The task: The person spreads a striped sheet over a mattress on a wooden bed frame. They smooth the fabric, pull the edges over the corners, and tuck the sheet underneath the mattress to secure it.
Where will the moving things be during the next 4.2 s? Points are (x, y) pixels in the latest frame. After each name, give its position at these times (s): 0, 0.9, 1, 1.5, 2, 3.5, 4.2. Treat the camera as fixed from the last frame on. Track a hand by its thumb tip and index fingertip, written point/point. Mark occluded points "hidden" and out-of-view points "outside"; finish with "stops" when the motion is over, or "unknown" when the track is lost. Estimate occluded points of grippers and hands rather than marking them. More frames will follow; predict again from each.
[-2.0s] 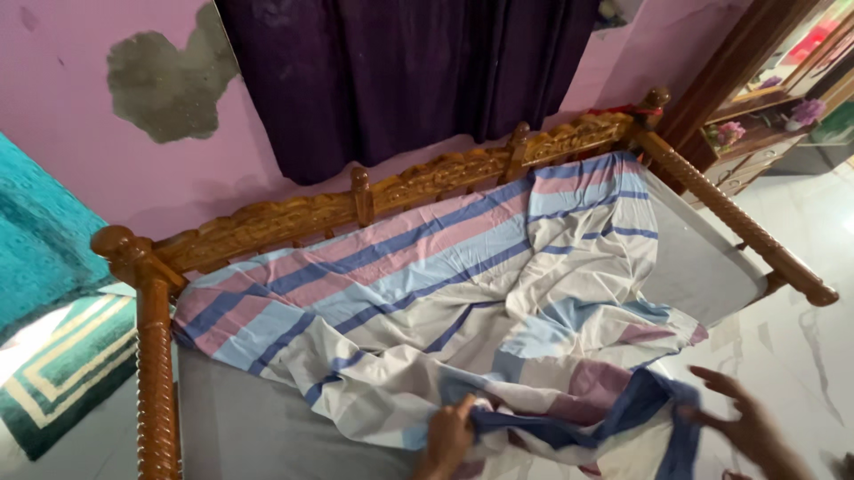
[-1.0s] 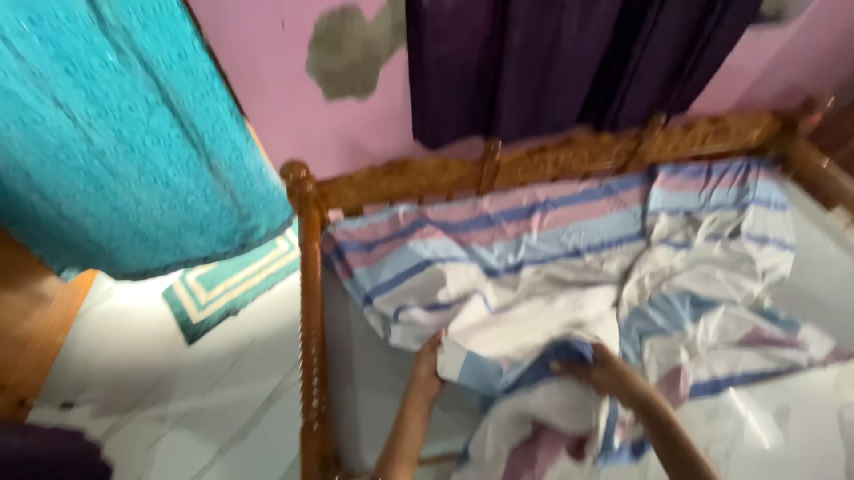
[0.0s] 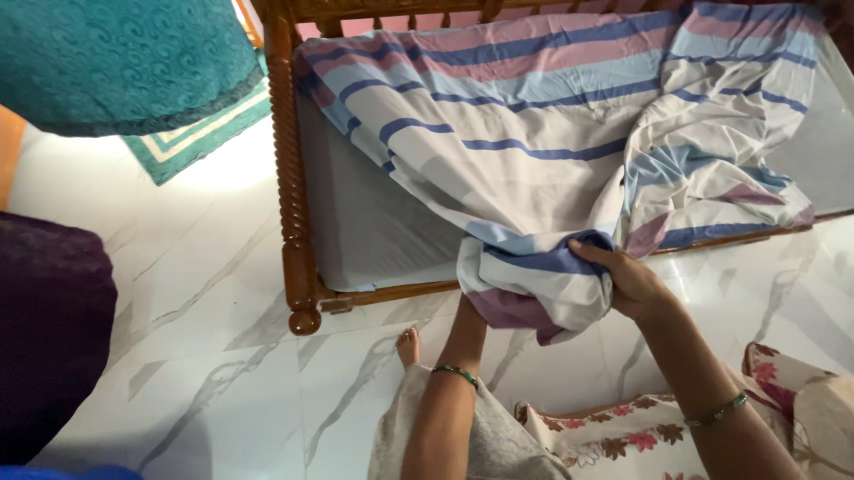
striped bed sheet: (547, 160) (553, 176) (565, 172) (576, 187) (576, 187) (641, 189) (668, 201)
left hand: (445, 296)/(448, 302) (293, 362)/(272, 358) (329, 336)/(307, 326) (545, 260)/(536, 228) (717, 260)/(717, 221) (848, 232)/(844, 229) outside
right hand: (576, 245)/(563, 249) (484, 277)/(492, 253) (500, 274)/(509, 242) (607, 270)/(620, 244) (772, 280)/(789, 264) outside outside

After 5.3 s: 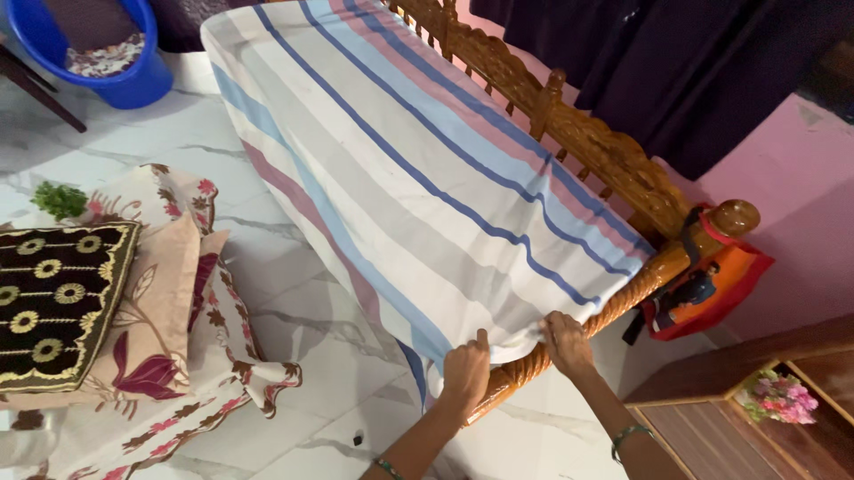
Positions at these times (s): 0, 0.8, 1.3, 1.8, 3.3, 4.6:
striped bed sheet: (414, 193) (436, 191) (450, 212) (463, 207) (491, 267) (502, 239)
left hand: (482, 352)/(481, 341) (496, 378)/(482, 362) (449, 403)/(446, 396) (500, 331)/(490, 319) (523, 324)/(504, 348) (466, 325)/(463, 339)
right hand: (542, 323)/(547, 321) (629, 263)/(625, 256) (583, 319)/(582, 320) (602, 292)/(600, 285) (593, 287)/(599, 288) (525, 315)/(535, 321)

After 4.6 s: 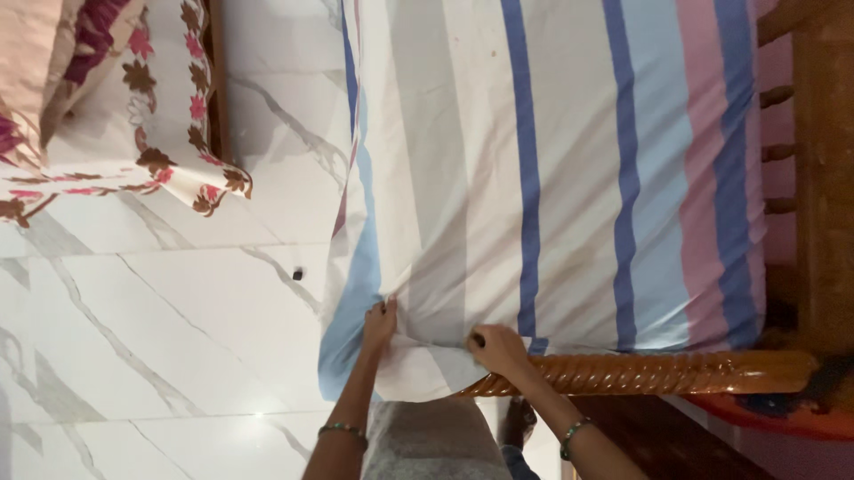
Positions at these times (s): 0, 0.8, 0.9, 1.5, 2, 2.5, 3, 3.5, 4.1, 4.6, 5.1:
striped bed sheet: (534, 187) (534, 190) (533, 192) (526, 182) (518, 170) (502, 146) (500, 136) (493, 154) (515, 201) (522, 165) (524, 158)
grey mattress: hidden hidden hidden (528, 204) (516, 191) (499, 175) (493, 164) (485, 181) (509, 224) (513, 191) (517, 184)
left hand: (397, 294)/(388, 302) (371, 278)/(398, 287) (370, 280)/(398, 287) (367, 276)/(400, 279) (365, 277)/(400, 284) (371, 271)/(392, 293) (336, 281)/(367, 288) (328, 295)/(361, 298) (353, 266)/(393, 269) (316, 288)/(337, 287) (316, 312)/(307, 306)
right hand: (464, 345)/(475, 352) (411, 378)/(420, 369) (403, 387)/(407, 370) (395, 383)/(403, 369) (439, 357)/(453, 315) (499, 359)/(501, 297) (616, 316)/(606, 335) (591, 351)/(541, 337) (576, 310)/(532, 292) (603, 329)/(562, 312) (672, 332)/(620, 320)

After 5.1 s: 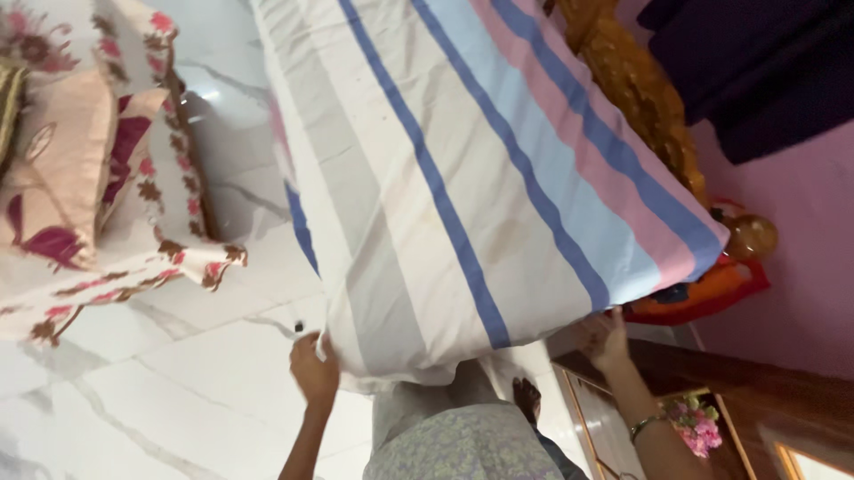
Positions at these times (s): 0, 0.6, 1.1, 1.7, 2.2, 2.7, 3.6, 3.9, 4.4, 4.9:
striped bed sheet: (467, 187) (473, 184) (490, 204) (478, 215) (461, 228) (459, 222) (487, 195) (502, 194) (483, 193) (485, 193)
left hand: (325, 337)/(317, 335) (480, 341)/(469, 330) (487, 347)/(476, 324) (424, 390)/(418, 367) (358, 422)/(344, 427) (288, 475)/outside (540, 349)/(539, 324) (543, 329)/(544, 324) (567, 350)/(569, 342) (366, 373)/(333, 358)
right hand: (622, 300)/(585, 307) (757, 285)/(700, 277) (815, 307)/(789, 317) (585, 365)/(594, 336) (575, 360)/(586, 353) (532, 403)/(535, 396) (705, 301)/(708, 304) (749, 311)/(753, 317) (756, 328)/(756, 337) (557, 327)/(562, 310)

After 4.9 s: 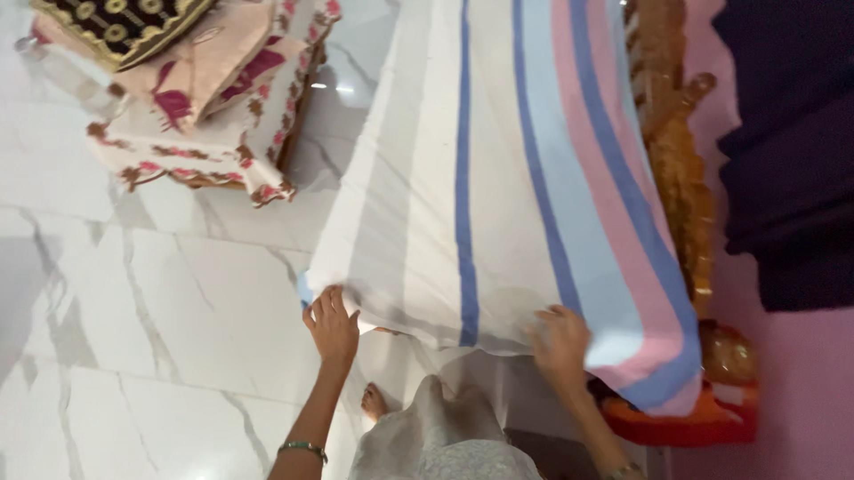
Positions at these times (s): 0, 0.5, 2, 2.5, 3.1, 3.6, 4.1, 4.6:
striped bed sheet: (507, 193) (462, 200) (474, 193) (512, 186) (533, 171) (528, 132) (495, 107) (454, 90)
grey mattress: hidden hidden hidden (503, 205) (523, 191) (522, 154) (491, 132) (452, 116)
left hand: (358, 313)/(336, 289) (327, 324)/(325, 327) (459, 293)/(452, 275) (343, 278)/(305, 290) (352, 315)/(382, 314) (334, 257)/(356, 258) (317, 229)/(338, 239) (318, 216)/(336, 234)
right hand: (531, 329)/(540, 315) (453, 332)/(463, 329) (467, 300)/(476, 275) (658, 315)/(696, 320) (697, 320)/(658, 323) (710, 292)/(675, 288) (683, 273)/(653, 269) (612, 249)/(653, 262)

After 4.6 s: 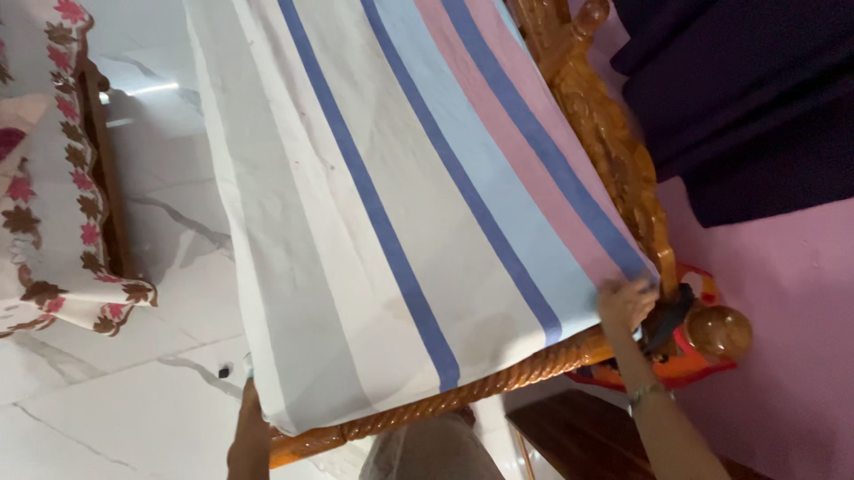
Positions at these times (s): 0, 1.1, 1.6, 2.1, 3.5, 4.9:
striped bed sheet: (414, 213) (437, 212) (404, 49) stops
grey mattress: (414, 233) (357, 235) stops
left hand: (253, 353)/(284, 353) (299, 340)/(309, 358) (326, 398)/(296, 384) outside outside outside
right hand: (608, 271)/(648, 269) (427, 361)/(470, 310) (415, 388)/(445, 348) outside/(422, 468) outside outside

